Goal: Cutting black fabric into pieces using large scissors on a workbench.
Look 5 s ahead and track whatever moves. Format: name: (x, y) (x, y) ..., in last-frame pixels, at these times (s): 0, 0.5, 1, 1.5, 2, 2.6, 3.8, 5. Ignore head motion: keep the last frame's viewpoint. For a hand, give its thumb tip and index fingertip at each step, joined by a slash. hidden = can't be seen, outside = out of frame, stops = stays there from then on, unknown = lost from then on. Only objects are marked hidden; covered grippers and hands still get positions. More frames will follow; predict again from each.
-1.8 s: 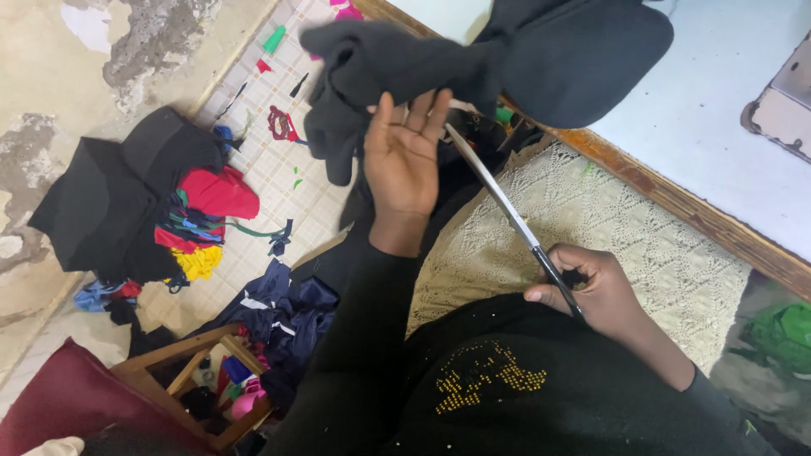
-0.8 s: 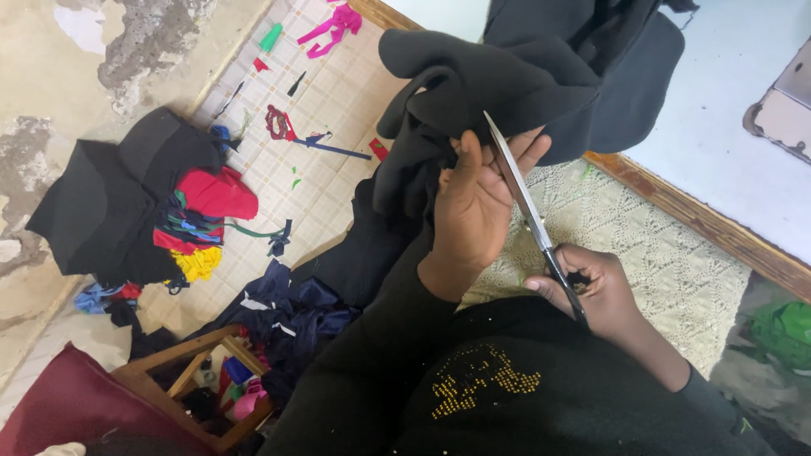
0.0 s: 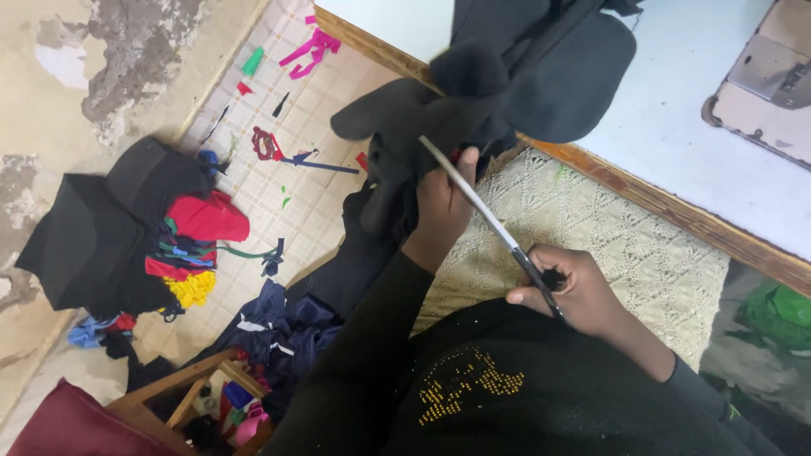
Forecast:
large scissors with black handles: (502, 236) (504, 236) (525, 227) (522, 229) (520, 222) (569, 227) (508, 236) (476, 249)
bunched black fabric: (469, 95) (462, 83) (400, 61) (427, 94) (450, 62) (370, 12) (429, 86) (427, 74)
left hand: (461, 155)/(461, 136) (458, 83)/(480, 57) (395, 112)/(450, 85) (457, 134)/(494, 92) (443, 95)/(470, 77) (306, 46)/(330, 34) (413, 157)/(449, 170) (443, 140)/(442, 126)
right hand: (510, 298)/(529, 291) (508, 301)/(544, 289) (529, 305)/(537, 283) (522, 299)/(537, 283) (523, 277)/(560, 288) (550, 289)/(570, 290) (511, 303)/(519, 294) (497, 306)/(524, 292)

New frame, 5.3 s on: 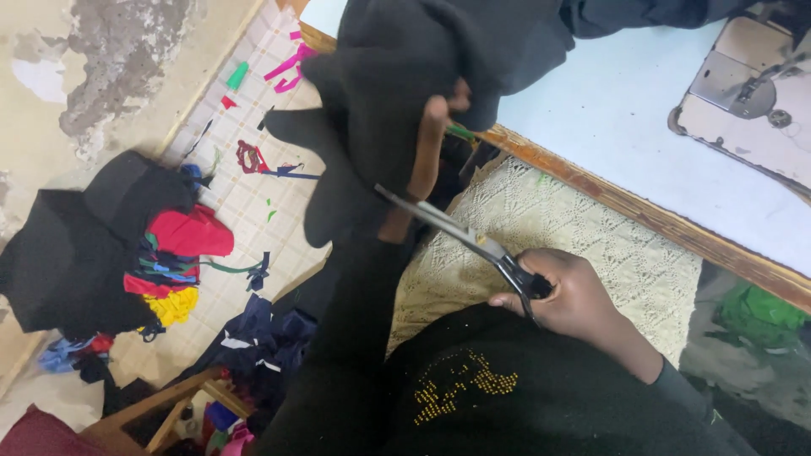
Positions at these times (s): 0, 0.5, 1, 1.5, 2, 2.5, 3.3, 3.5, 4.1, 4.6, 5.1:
large scissors with black handles: (471, 242) (475, 242) (482, 242) (494, 217) (537, 204) (495, 218) (452, 238) (454, 236) (451, 244) (448, 249) (447, 239)
bunched black fabric: (405, 82) (372, 166) (346, 184) (331, 164) (371, 169) (315, 190) (362, 145) (375, 145) (365, 145) (293, 150) (372, 144)
left hand: (409, 116)/(436, 120) (278, 147)/(313, 154) (249, 142)/(307, 149) (249, 142)/(298, 146) (274, 173)/(289, 182) (242, 163)/(283, 164) (328, 181)/(355, 150) (358, 179)/(381, 154) (298, 143)/(307, 132) (262, 175)/(283, 156) (330, 181)/(373, 157)
right hand: (495, 302)/(521, 287) (497, 304)/(526, 291) (500, 299)/(529, 295) (494, 277)/(518, 280) (527, 279)/(538, 274) (504, 283)/(516, 280) (475, 303)/(482, 288) (474, 304)/(487, 285) (474, 302)/(509, 290) (473, 311)/(490, 294) (469, 309)/(478, 287)

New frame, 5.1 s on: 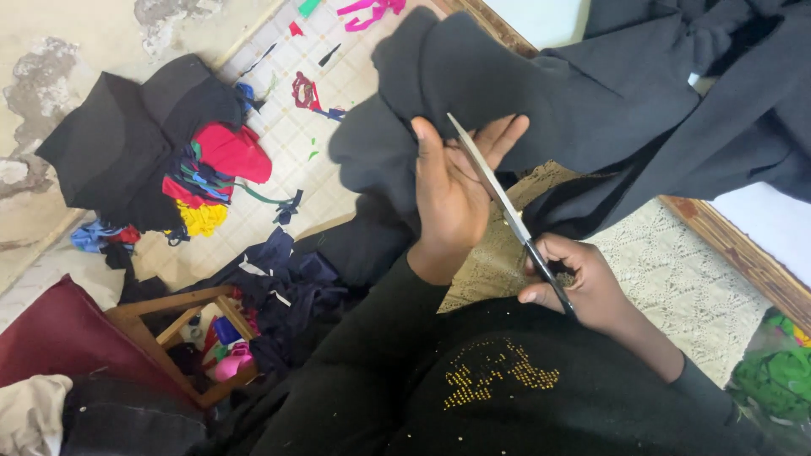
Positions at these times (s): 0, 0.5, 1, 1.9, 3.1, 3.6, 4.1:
large scissors with black handles: (514, 222) (520, 225) (516, 222) (499, 233) (523, 226) (498, 223) (500, 231)
bunched black fabric: (475, 101) (487, 100) (502, 104) (552, 94) (564, 83) (558, 97) (565, 39)
left hand: (417, 131)/(473, 116) (421, 130)/(462, 100) (416, 150)/(437, 128) (404, 93)/(438, 92) (455, 128)/(496, 74) (427, 171)/(450, 142) (474, 84)/(473, 83)
right hand: (520, 297)/(532, 278) (518, 281)/(545, 288) (521, 294)/(537, 283) (516, 296)/(548, 289) (526, 281)/(551, 286) (510, 286)/(543, 283) (516, 290)/(553, 280)

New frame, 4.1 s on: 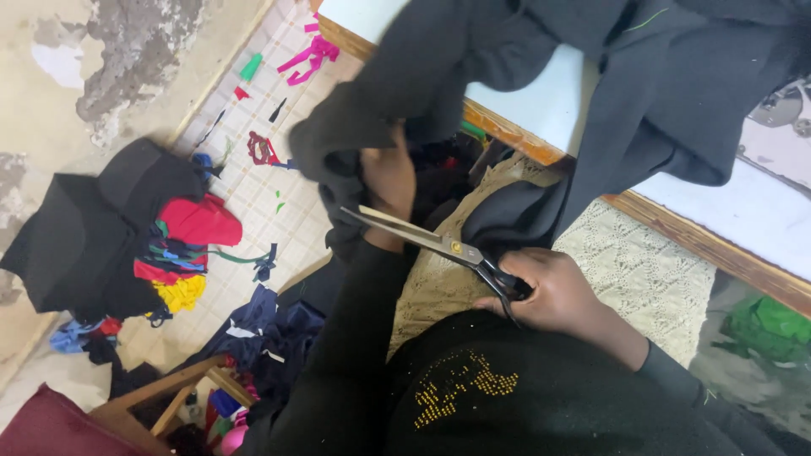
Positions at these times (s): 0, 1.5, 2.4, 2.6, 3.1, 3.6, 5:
large scissors with black handles: (450, 250) (483, 224) (476, 227) (481, 235) (462, 237) (512, 211) hidden
bunched black fabric: (469, 63) (466, 78) (451, 80) (464, 91) (473, 82) (495, 57) (452, 69)
left hand: (398, 119)/(400, 117) (350, 125)/(381, 109) (318, 138)/(394, 101) (324, 167)/(393, 121) (453, 152)/(428, 121) (356, 93)/(400, 90) (420, 131)/(452, 103)
right hand: (476, 302)/(508, 284) (495, 293)/(506, 287) (493, 288)/(510, 289) (497, 300)/(500, 294) (482, 301)/(512, 289) (533, 276)/(554, 267) (737, 138)/(733, 142)

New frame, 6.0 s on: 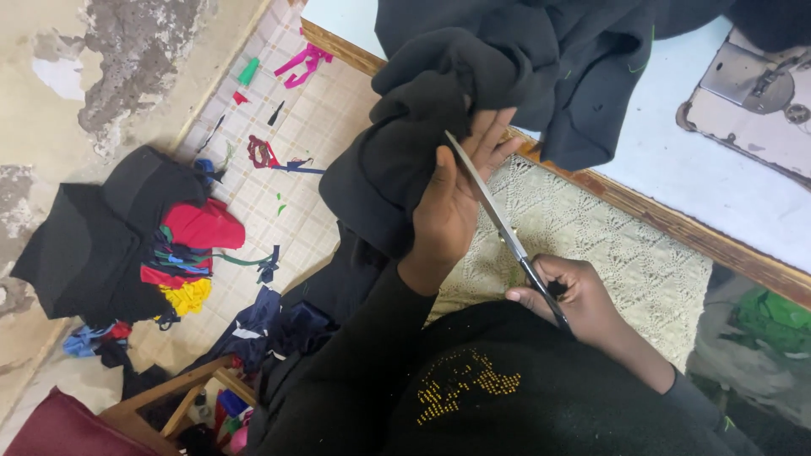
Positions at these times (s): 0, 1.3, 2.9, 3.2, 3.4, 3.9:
large scissors with black handles: (509, 237) (519, 235) hidden hidden outside (581, 170)
bunched black fabric: (475, 82) (472, 61) (149, 101) (412, 14) (528, 23) (540, 39)
left hand: (435, 150)/(491, 106) (381, 87)/(402, 99) outside (362, 13)/(357, 30) (380, 95)/(409, 78) (420, 101)/(427, 125)

